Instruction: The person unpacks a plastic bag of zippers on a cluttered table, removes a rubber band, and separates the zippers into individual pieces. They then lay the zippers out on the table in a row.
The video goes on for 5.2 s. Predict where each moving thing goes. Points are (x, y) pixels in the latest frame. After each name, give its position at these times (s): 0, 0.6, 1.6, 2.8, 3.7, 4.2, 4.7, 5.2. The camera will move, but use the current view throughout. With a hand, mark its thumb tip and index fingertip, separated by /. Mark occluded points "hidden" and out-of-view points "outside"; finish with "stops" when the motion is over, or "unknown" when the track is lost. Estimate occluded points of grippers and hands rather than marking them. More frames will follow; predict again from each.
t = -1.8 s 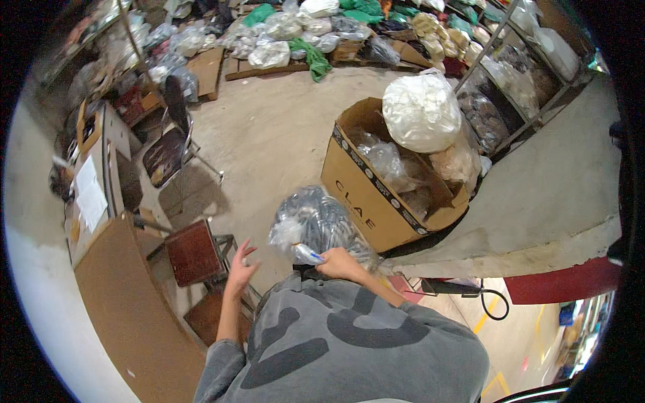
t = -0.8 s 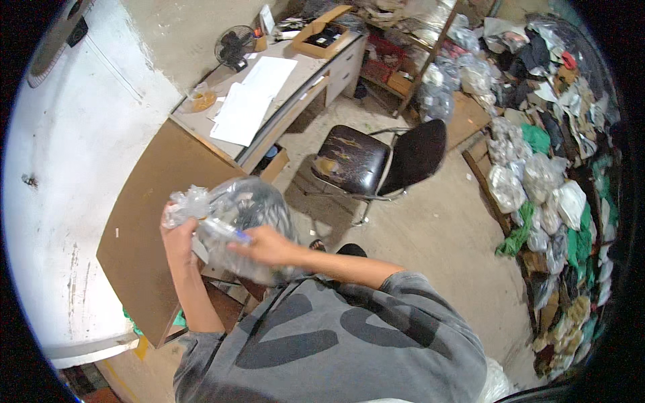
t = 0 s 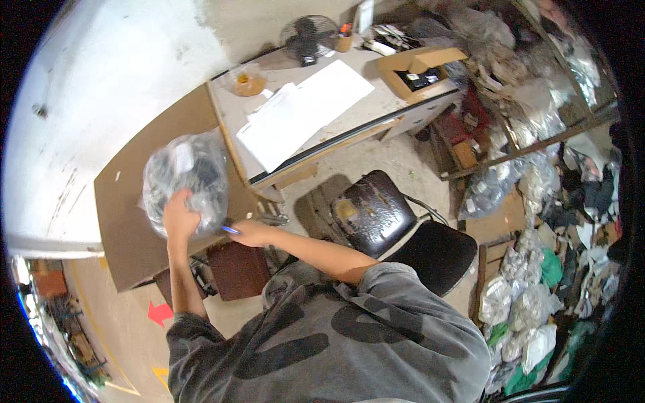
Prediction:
large clear plastic bag of zippers: (187, 184) (185, 187) (180, 177) (183, 169) stops
blue ballpoint pen: (231, 230) (349, 184) (341, 92) stops
stack of white cards: (282, 92) (282, 92) (249, 96) (265, 101) (271, 102) (263, 96) (264, 85) (266, 74)
left hand: (192, 207)/(188, 196) (216, 214)/(204, 216) (210, 202)/(203, 202) (263, 133)/(257, 123) (263, 111)/(257, 104) (260, 104)/(255, 103) (257, 93)/(257, 92) (263, 90)/(265, 94)
right hand: (231, 238)/(236, 235) (346, 176)/(338, 191) (278, 114)/(266, 102) (338, 105)/(336, 102) (330, 92)/(329, 90) (313, 93)/(311, 89) (268, 102)/(268, 95) (273, 90)/(271, 84)

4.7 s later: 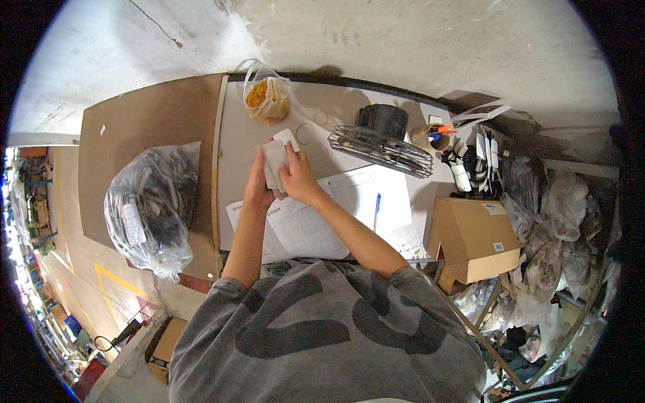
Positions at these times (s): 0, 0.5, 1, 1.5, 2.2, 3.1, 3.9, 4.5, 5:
blue ballpoint pen: (377, 211) (377, 211) (378, 205) (398, 199) (380, 203) hidden (386, 178) (379, 195) (371, 221)
blue-covered record book: (324, 214) (324, 214) (324, 214) (326, 211) (299, 211) (304, 214) (313, 213) (299, 219) (299, 219)
stack of white cards: (278, 159) (287, 150) (289, 149) (283, 151) stops
left hand: (268, 152)/(274, 140) (279, 151)/(282, 148) (294, 139)/(272, 120) (276, 192)/(261, 170) (230, 207)/(225, 197) (303, 224)/(298, 200) (320, 224)/(317, 198) (207, 251)/(193, 246) (189, 268)/(180, 266)
right hand: (279, 166)/(286, 148) (285, 178)/(288, 163) (367, 215)/(380, 201) (387, 204)/(406, 192) (365, 206)/(389, 200) (384, 154)/(396, 144) (380, 182)/(391, 168) (380, 188)/(386, 176) (267, 224)/(264, 220)

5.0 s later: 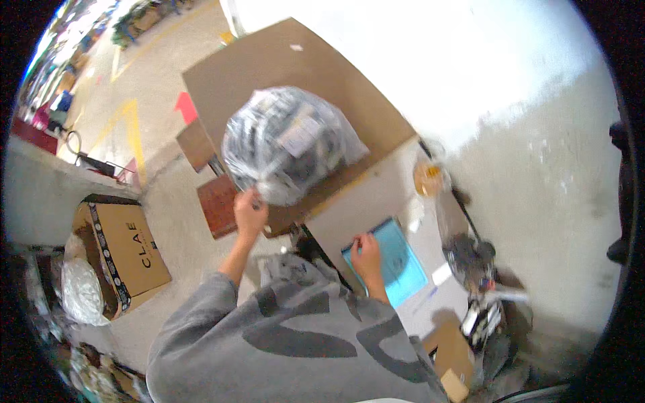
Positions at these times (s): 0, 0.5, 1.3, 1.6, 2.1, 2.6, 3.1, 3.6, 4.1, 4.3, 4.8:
large clear plastic bag of zippers: (288, 144) (277, 138) (272, 138) (274, 138) (269, 138) (266, 134) (267, 135) (263, 137) (265, 134) (268, 135) (259, 138)
left hand: (265, 203)/(259, 194) (258, 199)/(259, 188) (262, 188)/(269, 184) (261, 186)/(264, 185) (267, 192)/(265, 197) (256, 198)/(247, 200) (252, 204)/(246, 201) (245, 194)/(250, 201) (249, 209)/(248, 199) (253, 222)/(249, 213) (191, 223)/(185, 216)
right hand: (356, 242)/(357, 238) (277, 186)/(277, 172) (278, 183)/(281, 184) (276, 189)/(280, 184) (279, 185)/(272, 174) (265, 196)/(262, 176) (261, 173)/(274, 173) (258, 204)/(257, 175) (249, 182)/(269, 175) (245, 185)/(264, 177) (311, 179)/(306, 171)

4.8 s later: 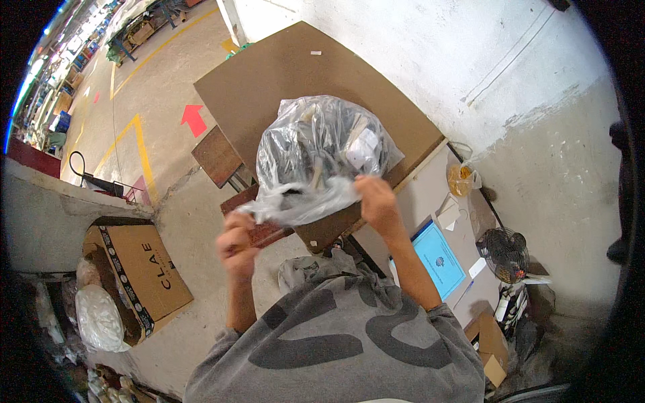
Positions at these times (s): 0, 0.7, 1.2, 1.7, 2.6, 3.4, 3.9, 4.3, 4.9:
large clear plastic bag of zippers: (322, 156) (331, 171) (324, 153) (331, 151) (335, 152) (318, 173) (337, 126) (344, 128) (344, 128)
rubber-banded bundle of black and beige zippers: hidden hidden hidden (308, 178) (320, 186) (189, 205) (272, 134) (269, 164) (388, 216)
left hand: (249, 253)/(240, 246) (282, 200)/(277, 183) (285, 154)/(278, 130) (315, 189)/(310, 164) (324, 203)/(310, 176) (177, 206)/(189, 196) (284, 143)/(296, 144) (273, 163)/(282, 161) (396, 230)/(381, 199)
right hand: (365, 192)/(361, 185) (351, 210)/(348, 192) (342, 159)/(334, 145) (329, 183)/(323, 174) (361, 191)/(352, 174) (343, 198)/(361, 187) (350, 157)/(361, 146) (447, 229)/(452, 230) (372, 325)/(372, 315)

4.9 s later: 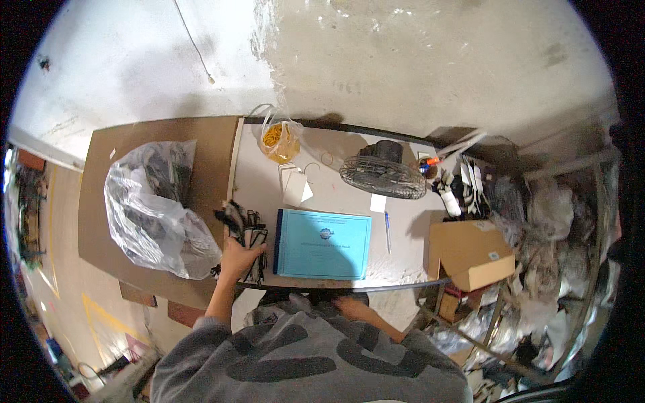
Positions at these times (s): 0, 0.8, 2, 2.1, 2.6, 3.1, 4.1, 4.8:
rubber-banded bundle of black and beige zippers: (244, 240) (253, 250) stops
left hand: (259, 247)/(228, 231) (294, 324)/(288, 321) (275, 311)/(272, 308) (269, 305)/(266, 302) (269, 282)/(266, 277) (271, 279)/(268, 274) (286, 335)/(281, 332) (262, 291)/(251, 281)
right hand: (339, 312)/(334, 303) (359, 321)/(355, 316) (356, 288)/(353, 282) (343, 287)/(341, 281) (314, 289)/(310, 281) (367, 260)/(367, 252) (357, 269)/(364, 250) (349, 274)/(354, 254)

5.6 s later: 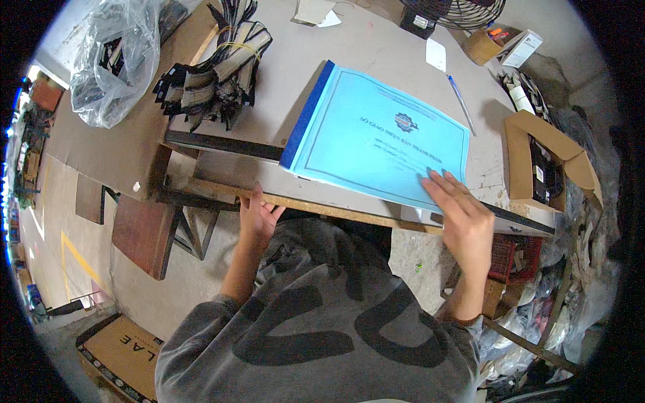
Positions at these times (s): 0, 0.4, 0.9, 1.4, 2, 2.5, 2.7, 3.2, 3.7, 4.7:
blue-covered record book: (378, 139) (325, 286) (270, 265) (263, 237) (231, 188) (229, 174) stops
stack of white cards: (316, 12) (316, 12) (316, 12) (316, 12) (316, 12) (316, 12) (316, 12) (316, 12) (315, 9) (342, 0)
rubber-banded bundle of black and beige zippers: (220, 69) (220, 69) (220, 69) (220, 69) (220, 69) (220, 69) (220, 69) (220, 69) (231, 58) (227, 56)
wide wooden desk drawer: (314, 199) (309, 200) (300, 206) stops
left hand: (255, 185)/(259, 179) (229, 223)/(230, 223) (216, 245)/(234, 223) (229, 226)/(257, 200) (202, 201)/(219, 180) (194, 200)/(169, 180) (179, 180)/(161, 161) (156, 29)/(169, 42) (252, 52)/(239, 29) (250, 46)/(241, 31)
right hand: (447, 208)/(431, 181) (447, 297)/(430, 269) (392, 260)/(351, 232) (252, 335)/(228, 309) (253, 233)/(223, 211) (256, 234)/(235, 209) (302, 165)/(278, 150) (303, 67)/(298, 60) (312, 34)/(303, 15) (358, 9)/outside

